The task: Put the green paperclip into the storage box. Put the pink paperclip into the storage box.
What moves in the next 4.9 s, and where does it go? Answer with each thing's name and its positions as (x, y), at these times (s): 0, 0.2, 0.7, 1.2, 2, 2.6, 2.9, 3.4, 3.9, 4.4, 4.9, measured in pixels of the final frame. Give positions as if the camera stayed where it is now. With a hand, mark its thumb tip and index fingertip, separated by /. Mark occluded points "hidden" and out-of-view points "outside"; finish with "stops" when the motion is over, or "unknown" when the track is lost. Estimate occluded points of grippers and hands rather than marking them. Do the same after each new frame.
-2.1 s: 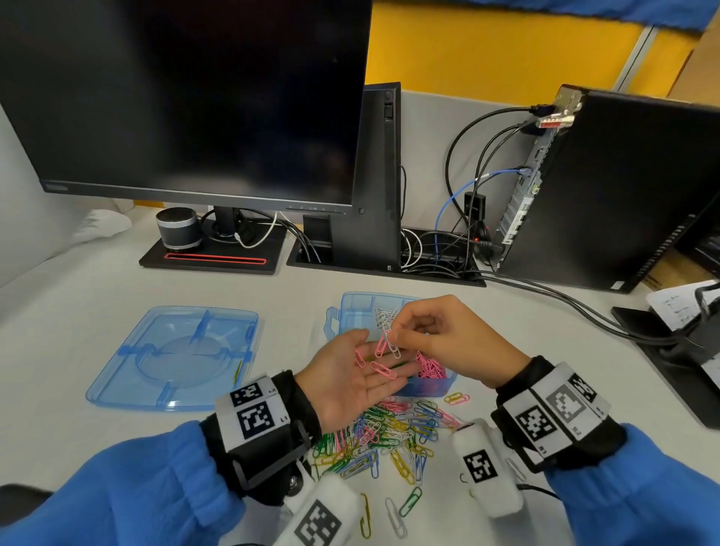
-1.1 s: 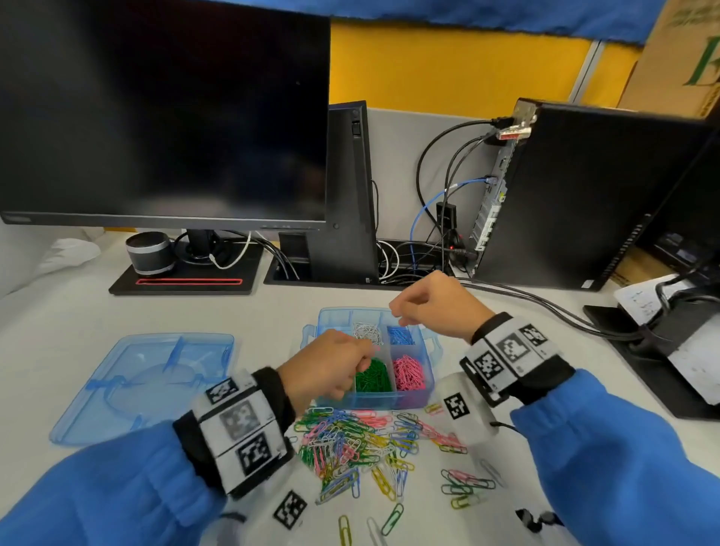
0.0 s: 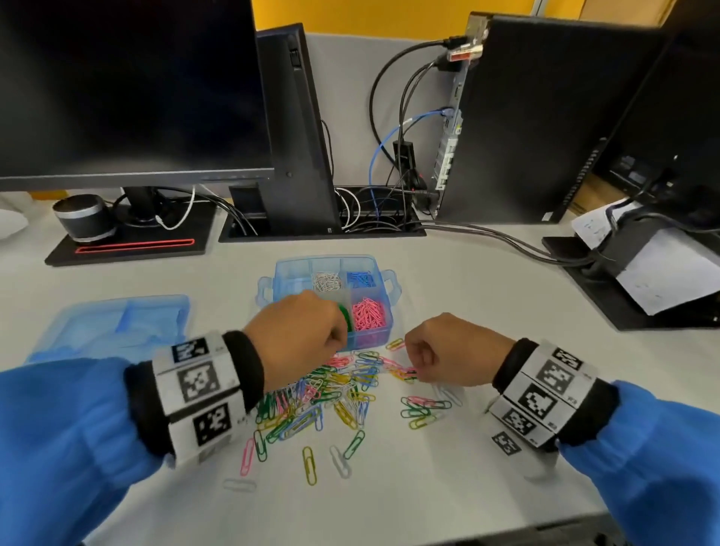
pink paperclip: (408, 373) (410, 374) (406, 331) (370, 306) hidden hidden hidden hidden hidden hidden hidden
yellow paperclip: hidden hidden hidden (346, 305) (388, 283) hidden hidden hidden hidden hidden hidden
left hand: (339, 335)/(343, 344) (333, 351)/(335, 360) (338, 349)/(339, 355) (350, 308)/(348, 314) (364, 290)/(362, 291) (244, 365)/(244, 326) (241, 374)/(259, 310) (274, 408)/(294, 373) (246, 478)/(257, 385) (281, 455)/(275, 379) (320, 406)/(308, 369)
right hand: (421, 372)/(423, 369) (420, 373)/(420, 371) (413, 334)/(411, 335) (377, 294)/(375, 297) (397, 275)/(391, 274) (329, 293)/(322, 284) (396, 345)/(383, 320) (386, 377)/(378, 358) (436, 448)/(430, 395) (388, 415)/(387, 366) (345, 388)/(343, 350)

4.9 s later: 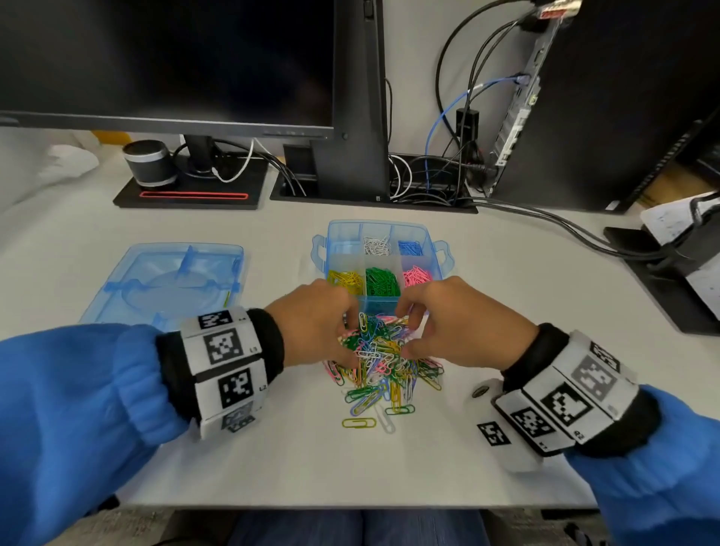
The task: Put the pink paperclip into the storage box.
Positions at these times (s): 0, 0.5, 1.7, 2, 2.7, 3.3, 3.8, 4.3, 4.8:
green paperclip: hidden hidden (377, 250) (390, 238) hidden hidden hidden hidden hidden
few green paperclips: hidden hidden (436, 308) (469, 292) (465, 281) (448, 271) hidden hidden hidden
pink paperclip: hidden hidden (449, 321) (482, 306) (477, 293) (461, 298) (482, 300) (458, 301) (485, 268)
white paperclip: hidden hidden hidden hidden hidden (440, 279) (471, 283) (444, 281) hidden
left hand: (367, 364)/(356, 329) (359, 339)/(357, 326) (388, 260)/(381, 262) (402, 249)/(391, 253) (432, 236)/(426, 235) (439, 255)/(437, 258) (392, 258)/(377, 255) (444, 278)/(438, 277) (396, 224)/(391, 233)
right hand: (395, 350)/(394, 314) (402, 327)/(407, 324) (442, 259)/(387, 278) (468, 259)/(431, 256) (501, 237)/(428, 252) (481, 234)/(404, 251) (494, 243)/(438, 258) (485, 234)/(403, 251) (511, 210)/(453, 217)

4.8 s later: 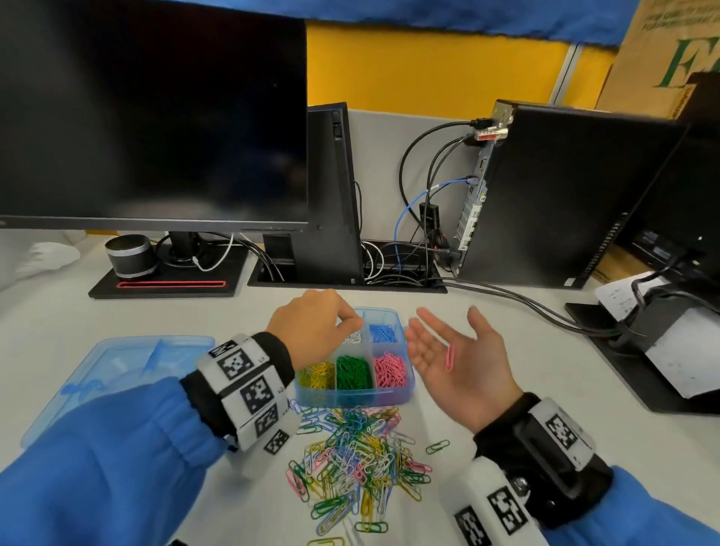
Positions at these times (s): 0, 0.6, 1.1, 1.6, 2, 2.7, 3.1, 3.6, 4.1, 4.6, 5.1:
handful of mixed paperclips: hidden hidden hidden (350, 408) (347, 416) (346, 418) (347, 419) (332, 404) (340, 399) (342, 405) (339, 395)
left hand: (363, 317)/(360, 324) (323, 496)/(302, 462) (335, 478)/(316, 445) (331, 365)/(334, 405) (345, 391)/(374, 394) (336, 389)/(378, 399) (338, 388)/(378, 400) (324, 371)/(362, 372) (331, 370)/(367, 375) (340, 375)/(374, 377) (326, 363)/(367, 375)
right hand: (468, 303)/(416, 308) (381, 440)/(374, 418) (343, 476)/(327, 425) (362, 420)/(356, 403) (350, 411)/(340, 395) (359, 385)/(355, 379) (395, 326)/(392, 331) (340, 409)/(334, 389) (351, 373)/(353, 369) (358, 378)/(359, 382) (385, 322)/(388, 313)

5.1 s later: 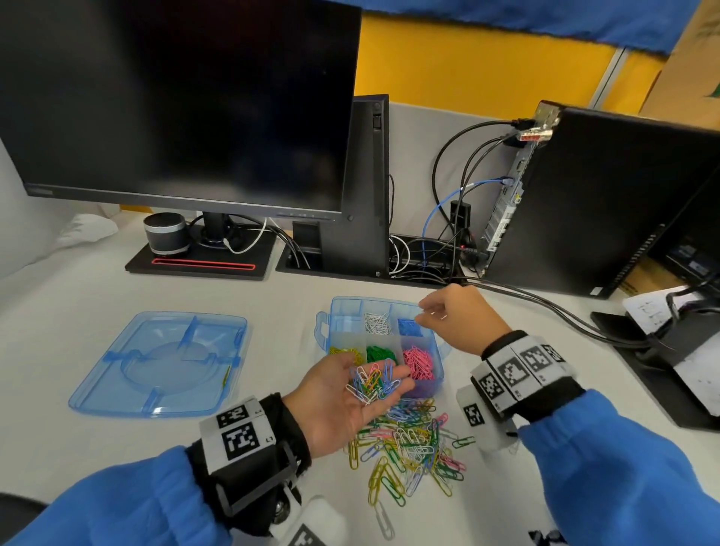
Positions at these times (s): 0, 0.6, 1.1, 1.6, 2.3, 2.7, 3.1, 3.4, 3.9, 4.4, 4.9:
handful of mixed paperclips: (371, 383) (364, 380) (379, 390) (376, 390) (369, 383) (367, 375) (368, 376) (367, 371) (352, 372) (365, 380) (371, 381)
green paperclip: hidden hidden hidden hidden hidden hidden hidden (375, 350) (361, 371) hidden hidden
left hand: (360, 351)/(399, 366) (364, 352)/(396, 359) (400, 362)/(410, 360) (392, 370)/(404, 366) (345, 338)/(397, 364) (344, 325)/(398, 356) (350, 327)/(400, 357) (348, 324)/(397, 350) (344, 328)/(389, 348) (359, 349)/(394, 362) (355, 341)/(400, 364)
right hand: (416, 316)/(418, 307) (376, 388)/(376, 363) (391, 373)/(396, 364) (411, 329)/(417, 333) (402, 322)/(392, 321) (381, 375)/(374, 367) (379, 370)/(376, 368) (384, 354)/(383, 356) (356, 374)/(363, 376) (393, 334)/(391, 335) (383, 367)/(374, 364)

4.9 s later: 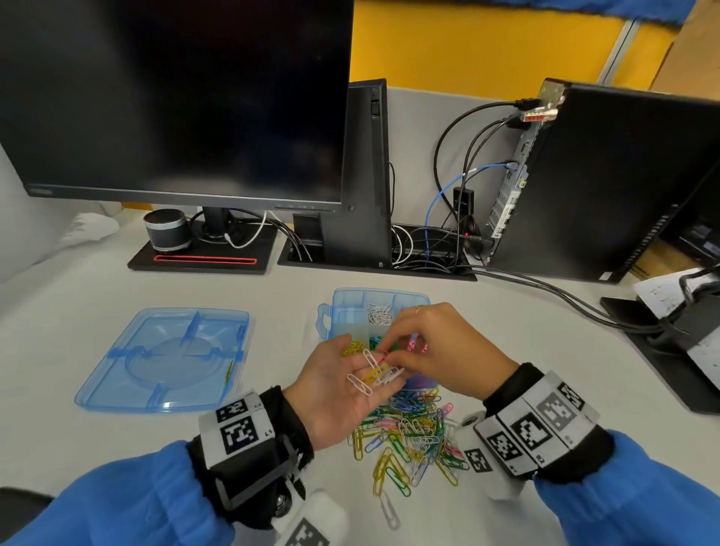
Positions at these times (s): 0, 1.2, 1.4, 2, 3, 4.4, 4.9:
handful of mixed paperclips: (374, 373) (382, 398) (380, 395) (373, 378) (367, 377) hidden hidden
yellow paperclip: (372, 374) (382, 398) (382, 394) (373, 377) (363, 351) hidden hidden
left hand: (357, 332)/(403, 354) (370, 358)/(417, 383) (368, 357)/(414, 380) (358, 342)/(402, 360) (351, 337)/(394, 352) (381, 274)/(387, 274) (400, 279)/(408, 284)
right hand: (386, 357)/(376, 355) (383, 335)/(385, 333) (378, 343)/(382, 339) (418, 304)/(417, 310) (370, 358)/(374, 350) (449, 271)/(442, 279) (441, 329)/(434, 332)

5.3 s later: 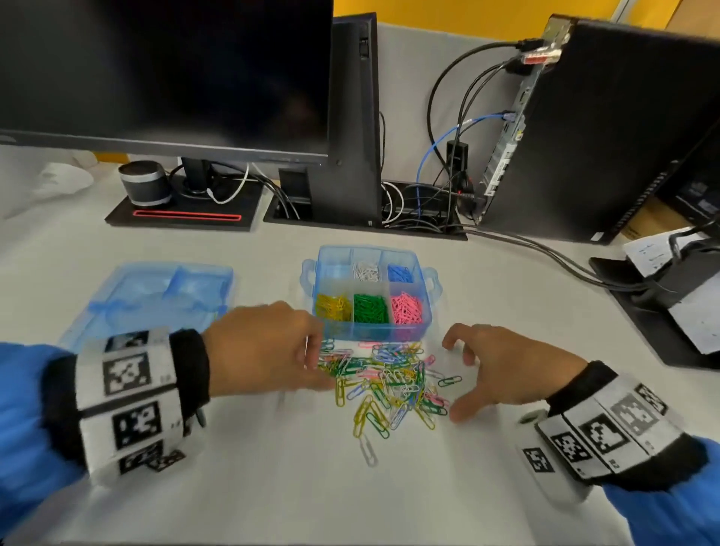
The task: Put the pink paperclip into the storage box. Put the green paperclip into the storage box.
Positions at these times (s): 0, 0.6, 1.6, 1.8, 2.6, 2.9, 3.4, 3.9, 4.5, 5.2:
small bunch of mixed paperclips: hidden hidden (405, 349) (403, 325) (350, 320) (351, 319) (345, 327) (357, 341) (351, 338) (348, 327)
white paperclip: hidden hidden hidden hidden hidden (364, 304) (374, 294) (382, 292) (398, 262) hidden
left hand: (342, 385)/(307, 371) (366, 407)/(322, 405) (364, 336)/(359, 351) (360, 290)/(367, 341) (368, 308)/(397, 299) (357, 300)/(395, 300) (359, 304)/(391, 304) (375, 306)/(388, 321) (369, 301)/(370, 316) (361, 284)/(372, 298)
right hand: (448, 421)/(441, 350) (486, 411)/(490, 370) (400, 360)/(398, 351) (402, 337)/(402, 330) (369, 314)/(356, 309) (369, 295)/(359, 292) (375, 279)/(372, 288) (386, 276)/(381, 287) (410, 243)/(410, 245) (366, 293)/(369, 295)

